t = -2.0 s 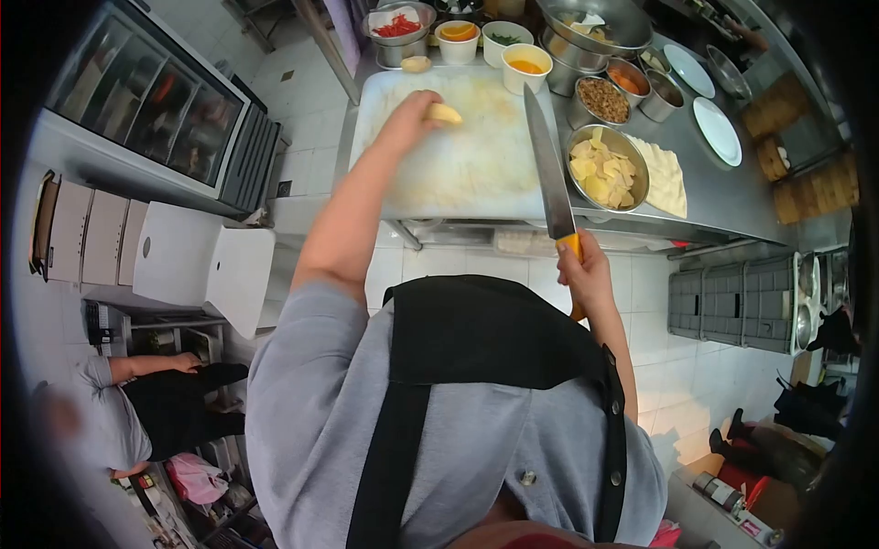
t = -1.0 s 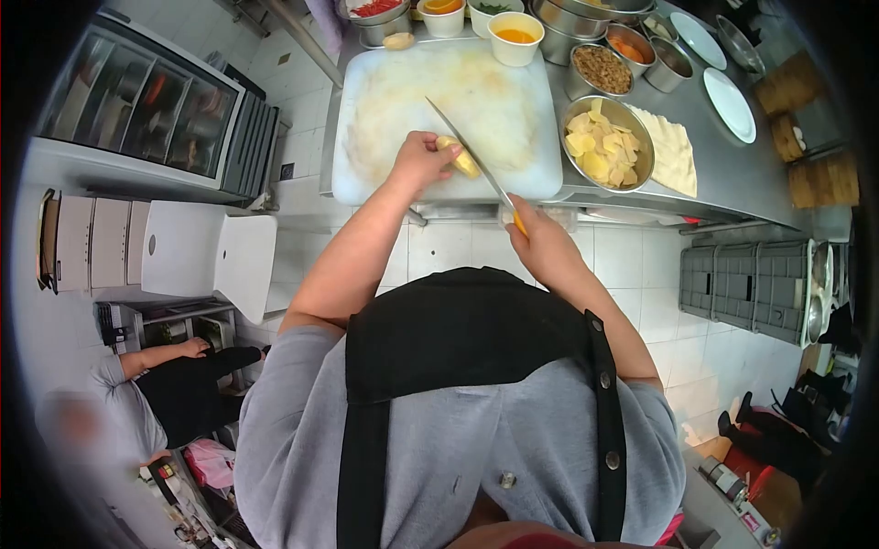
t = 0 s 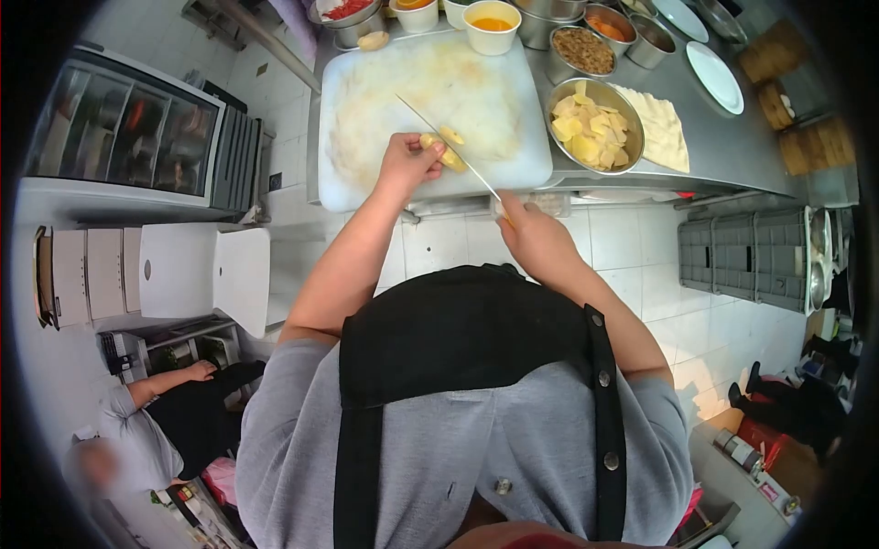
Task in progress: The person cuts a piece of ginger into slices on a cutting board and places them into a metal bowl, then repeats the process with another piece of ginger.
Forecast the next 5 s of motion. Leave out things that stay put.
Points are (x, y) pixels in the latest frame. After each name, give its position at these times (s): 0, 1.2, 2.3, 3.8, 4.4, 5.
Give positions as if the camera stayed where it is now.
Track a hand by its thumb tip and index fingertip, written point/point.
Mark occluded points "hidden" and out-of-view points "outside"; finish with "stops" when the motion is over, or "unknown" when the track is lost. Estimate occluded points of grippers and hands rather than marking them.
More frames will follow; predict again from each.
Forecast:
large kitchen knife with yellow handle: (463, 159) (461, 160) (440, 136) (453, 156) (438, 137) (440, 143)
right hand: (506, 225)/(505, 199) (504, 226)/(505, 201) (481, 188)/(482, 171) (497, 215)/(499, 191) (477, 191)/(469, 153) (487, 203)/(466, 157)

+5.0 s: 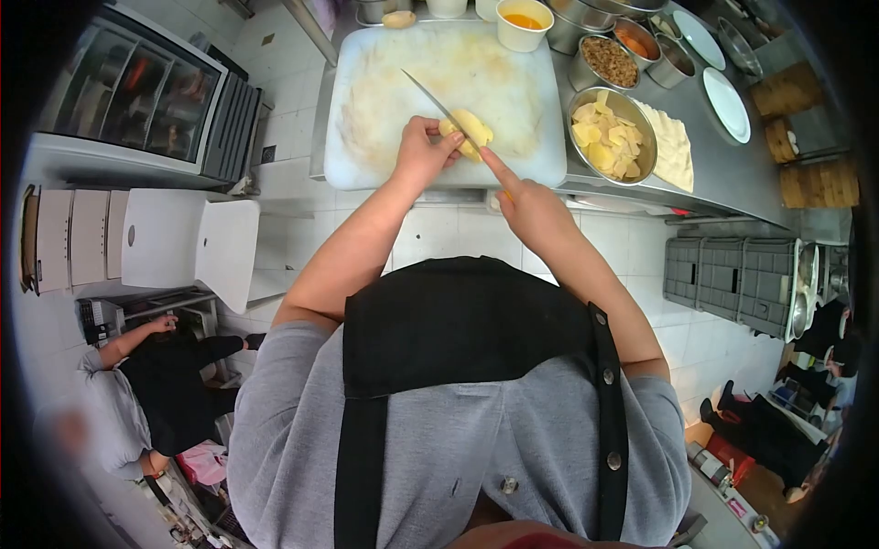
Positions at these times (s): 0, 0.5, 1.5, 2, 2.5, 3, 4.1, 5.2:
large kitchen knife with yellow handle: (463, 132) (466, 134) (466, 133) (475, 146) (460, 131) (481, 125) (530, 143) (579, 196)
peeled ginger piece: (460, 141) (458, 143) (461, 148) (460, 145) (458, 146) (463, 153) (469, 162) (469, 162)
bunch of ginger slices: (475, 128) (475, 128) (475, 128) (475, 128) (475, 128) (484, 108) hidden (487, 120)
left hand: (460, 133)/(442, 127) (459, 132)/(439, 126) (458, 131)/(439, 125) (459, 132)/(440, 127) (459, 134)/(439, 127) (461, 137)/(441, 117) (511, 95)/(523, 84) (469, 125)/(482, 105)
right hand: (503, 199)/(488, 150) (503, 199)/(491, 150) (501, 195)/(489, 146) (517, 215)/(504, 163) (495, 186)/(478, 139) (509, 175)/(499, 128) (544, 188)/(552, 147) (578, 254)/(583, 226)

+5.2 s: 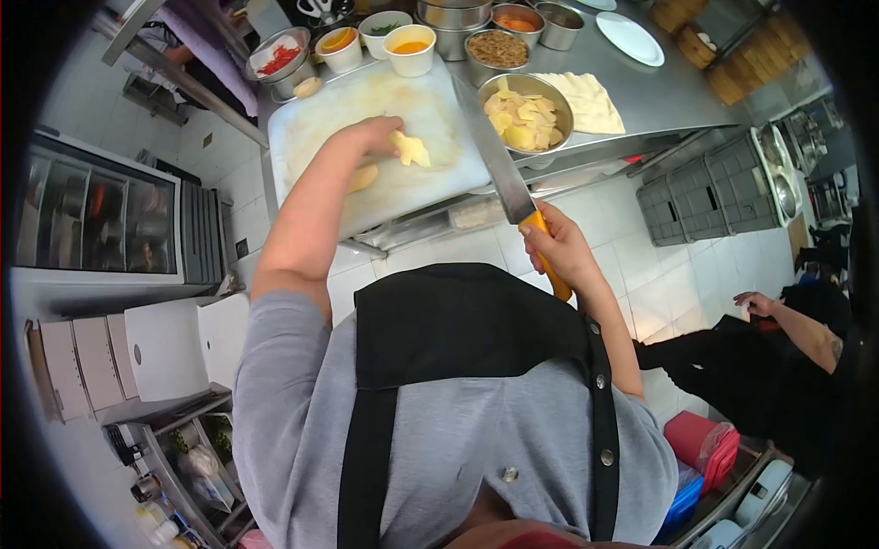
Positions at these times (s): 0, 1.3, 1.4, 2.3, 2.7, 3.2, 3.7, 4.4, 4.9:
large kitchen knife with yellow handle: (505, 178) (459, 170) (456, 168) (443, 164) (406, 201) (471, 178) (386, 266) (456, 186) (440, 171)
peeled ginger piece: (363, 178) (360, 185) (362, 190) (354, 175) (266, 129) (182, 165) (179, 203) (341, 185) (359, 171)
left hand: (395, 158)/(401, 136) (358, 193)/(360, 172) (365, 192)/(369, 172) (376, 185)/(375, 156) (290, 137)/(265, 121) (202, 168)/(168, 167) (190, 217)/(143, 211) (367, 176)/(378, 153) (382, 168)/(371, 151)
right hand: (524, 230)/(522, 204) (486, 212)/(489, 212) (479, 206)/(480, 202) (453, 178)/(452, 152) (414, 219)/(401, 184) (486, 200)/(481, 167) (409, 267)/(383, 245) (494, 240)/(480, 197) (480, 229)/(467, 188)

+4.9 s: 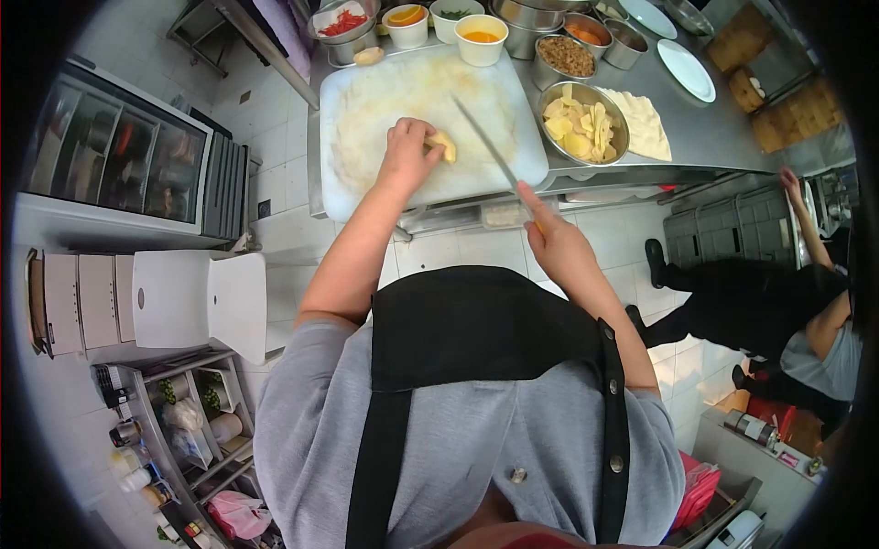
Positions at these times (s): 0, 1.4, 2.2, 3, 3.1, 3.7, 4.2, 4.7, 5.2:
large kitchen knife with yellow handle: (501, 163) (470, 152) (478, 161) (466, 151) (458, 143) (464, 153) (469, 141) (455, 147) (454, 147)
right hand: (531, 228)/(525, 185) (512, 206)/(493, 166) (527, 222)/(507, 181) (514, 207)/(493, 167) (503, 197)/(481, 158) (515, 209)/(494, 171) (505, 190)/(489, 150) (501, 202)/(480, 165) (501, 200)/(481, 162)

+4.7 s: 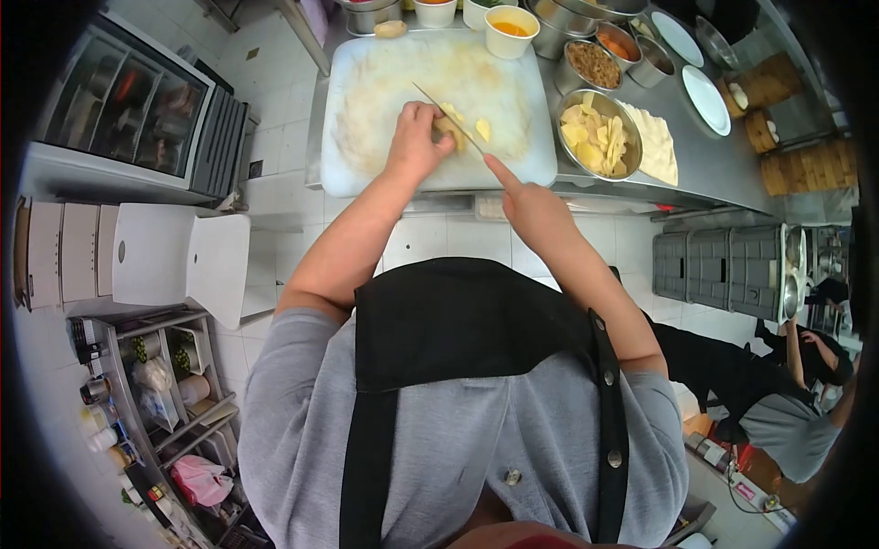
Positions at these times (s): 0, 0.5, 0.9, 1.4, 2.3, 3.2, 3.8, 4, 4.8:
large kitchen knife with yellow handle: (468, 137) (467, 137) (453, 123) (463, 133) (455, 129) stops
right hand: (506, 200)/(491, 159) (506, 199)/(493, 156) (491, 178)/(473, 138) (504, 194)/(488, 151) (499, 189)/(480, 145) stops

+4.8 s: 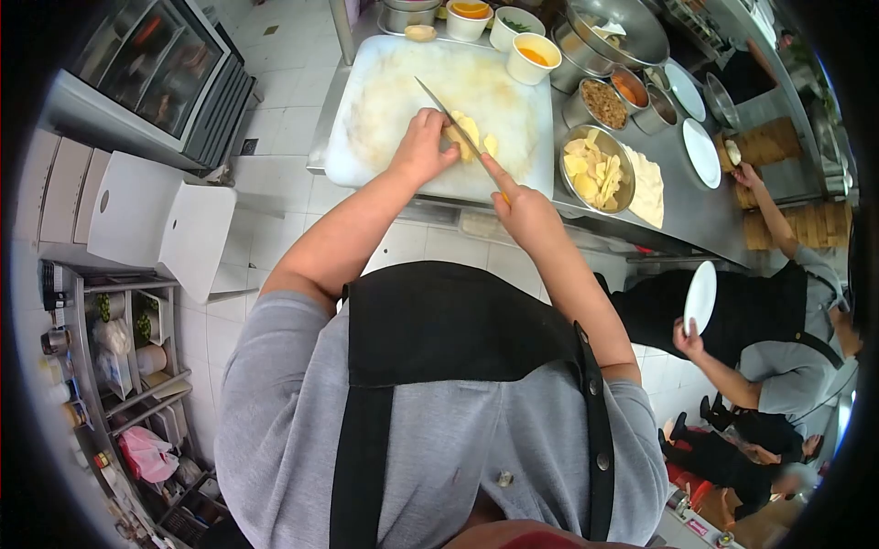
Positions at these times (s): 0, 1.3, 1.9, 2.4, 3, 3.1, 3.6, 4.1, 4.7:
large kitchen knife with yellow handle: (467, 139) (463, 132) (449, 117) (460, 130) (456, 125) (456, 127) (449, 119) (460, 134) (453, 121)
right hand: (498, 200)/(488, 155) (492, 193)/(483, 149) (479, 179)/(468, 136) (491, 191)/(481, 148) (483, 180)/(474, 137) (485, 188)/(475, 145) (476, 170)/(464, 129) (490, 193)/(481, 148) (478, 175)/(470, 133)

